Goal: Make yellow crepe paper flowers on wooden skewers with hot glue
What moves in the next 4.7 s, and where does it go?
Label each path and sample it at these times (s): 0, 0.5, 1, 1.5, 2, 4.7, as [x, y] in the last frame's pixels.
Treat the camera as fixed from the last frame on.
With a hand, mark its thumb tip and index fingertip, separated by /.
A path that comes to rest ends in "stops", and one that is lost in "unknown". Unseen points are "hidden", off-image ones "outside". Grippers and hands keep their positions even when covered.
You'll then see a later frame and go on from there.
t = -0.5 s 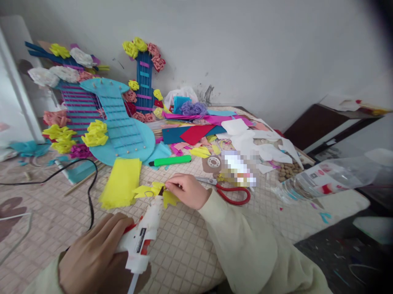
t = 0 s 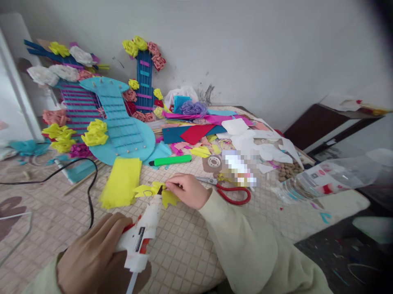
left hand: [128, 247]/[133, 228] [124, 245]/[129, 228] [121, 246]/[127, 228] [120, 245]/[124, 231] [123, 248]/[124, 234] unknown

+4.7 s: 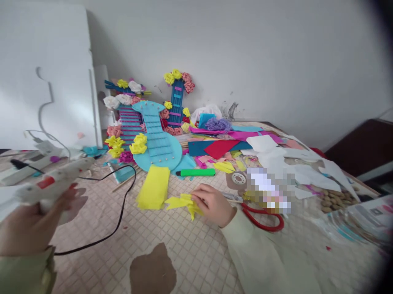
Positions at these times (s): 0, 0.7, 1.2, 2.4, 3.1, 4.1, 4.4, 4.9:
white hot glue gun: hidden [57, 177] [73, 174] stops
folded yellow crepe paper flower: [184, 203] [185, 202] [183, 203] [174, 209] [172, 208] [177, 201] stops
right hand: [194, 197]/[189, 200] [195, 196]/[191, 202] [193, 198]/[189, 201] [188, 203]/[183, 202] [187, 204]/[182, 203] [188, 204]/[184, 201] [189, 203]/[185, 200] [189, 201]/[186, 199]

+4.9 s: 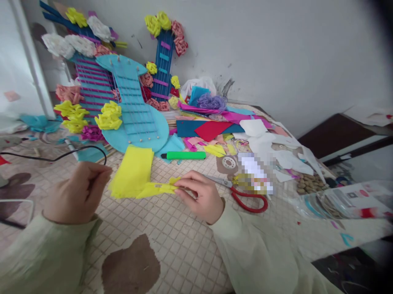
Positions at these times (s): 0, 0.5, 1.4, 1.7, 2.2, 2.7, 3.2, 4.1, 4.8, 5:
folded yellow crepe paper flower: [160, 189] [163, 186] [152, 197] [150, 196] [145, 195] [145, 197] [143, 195] [136, 197] [129, 198] [128, 193]
wooden skewer: hidden hidden [183, 196] [173, 198] [166, 196] [171, 200] [171, 199] [172, 227] [165, 239] [168, 223]
left hand: [112, 176]/[102, 168] [102, 170]/[103, 171] [166, 207]/[164, 194] [161, 198]/[164, 188] [153, 197]/[153, 188] [156, 202]/[157, 191] [151, 199]/[151, 188] [148, 201]/[149, 193] [144, 205]/[144, 196] [140, 199]/[140, 190]
right hand: [177, 190]/[173, 188] [182, 186]/[178, 184] [175, 196]/[170, 194] [171, 199]/[164, 198] [168, 203]/[163, 198] [168, 203]/[171, 207] [169, 201]/[169, 202] [161, 187]/[157, 181] [151, 151]/[159, 151] [163, 175]/[172, 179]

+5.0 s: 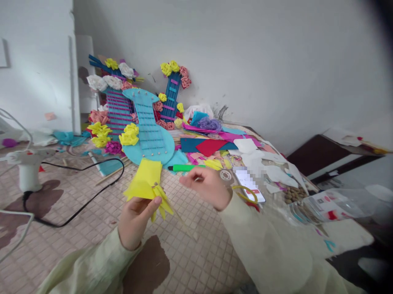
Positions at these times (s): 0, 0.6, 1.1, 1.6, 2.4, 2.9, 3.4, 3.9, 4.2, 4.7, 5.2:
folded yellow crepe paper flower: [150, 194] [149, 194] [150, 195] [151, 196] [151, 195] [161, 196] [172, 204] [177, 211] [176, 216] [176, 217] [179, 218]
wooden skewer: [181, 220] [181, 225] [180, 238] [182, 233] [188, 239] [196, 199] [200, 200] [199, 205] [196, 208] [197, 207] [202, 206]
left hand: [159, 199]/[158, 193] [156, 192]/[155, 188] [158, 190]/[159, 190] [164, 191]/[161, 191] [159, 188]/[157, 188] [160, 198]/[161, 179] [167, 206]/[171, 202] [180, 210]/[186, 206] [181, 214]/[185, 212] stops
right hand: [179, 180]/[183, 184] [172, 217]/[171, 216] [170, 227]/[169, 230] [173, 226]/[170, 226] [173, 226]/[173, 228] [204, 203]/[197, 204] [209, 202]/[204, 205] [206, 205]/[202, 206] [207, 207]/[205, 210] [210, 206]/[208, 208] [214, 205]/[212, 208]

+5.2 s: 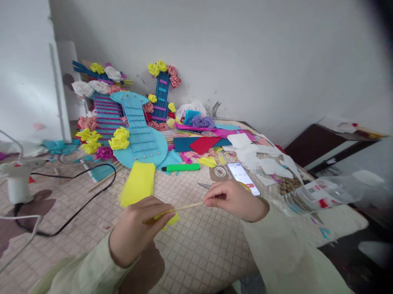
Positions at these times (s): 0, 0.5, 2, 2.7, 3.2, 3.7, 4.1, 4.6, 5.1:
folded yellow crepe paper flower: [163, 219] [162, 214] [161, 204] [151, 220] stops
wooden skewer: [192, 205] [194, 193] hidden hidden hidden hidden hidden hidden hidden
left hand: [173, 214]/[176, 213] [168, 214]/[172, 209] [161, 206]/[163, 200] [154, 204]/[156, 183] [126, 190]/[141, 179] [85, 195]/[118, 178] [74, 223]/[143, 192] [87, 237]/[158, 203] [168, 274]/[186, 237]
right hand: [204, 203]/[202, 206] [209, 193]/[208, 198] [168, 202]/[166, 199] [175, 194]/[174, 188] [131, 211]/[130, 201] [198, 152]/[197, 162] [141, 223]/[148, 201] [181, 207]/[181, 207] [190, 222]/[179, 225]

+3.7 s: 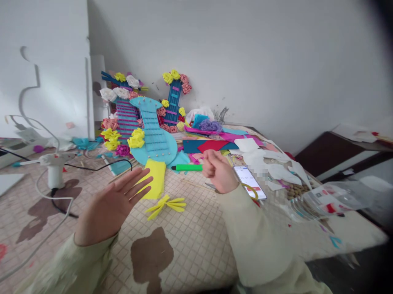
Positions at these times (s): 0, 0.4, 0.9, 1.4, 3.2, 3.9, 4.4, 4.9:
folded yellow crepe paper flower: [165, 205] [165, 205] [165, 205] [165, 205] [165, 205] [165, 205] [176, 204] [180, 180]
left hand: [116, 180]/[140, 169] [117, 195]/[164, 179] [128, 204]/[177, 188] [181, 251]/[196, 221] [76, 276]/[132, 217] [145, 224]/[147, 204] [165, 204]/[171, 198] [171, 185]/[178, 166]
right hand: [208, 150]/[207, 160] [162, 204]/[166, 188] [195, 192]/[195, 192] [202, 205]/[193, 206] [192, 199]/[195, 215] [233, 235]/[239, 242] [261, 236]/[255, 224] [185, 182]/[180, 174]

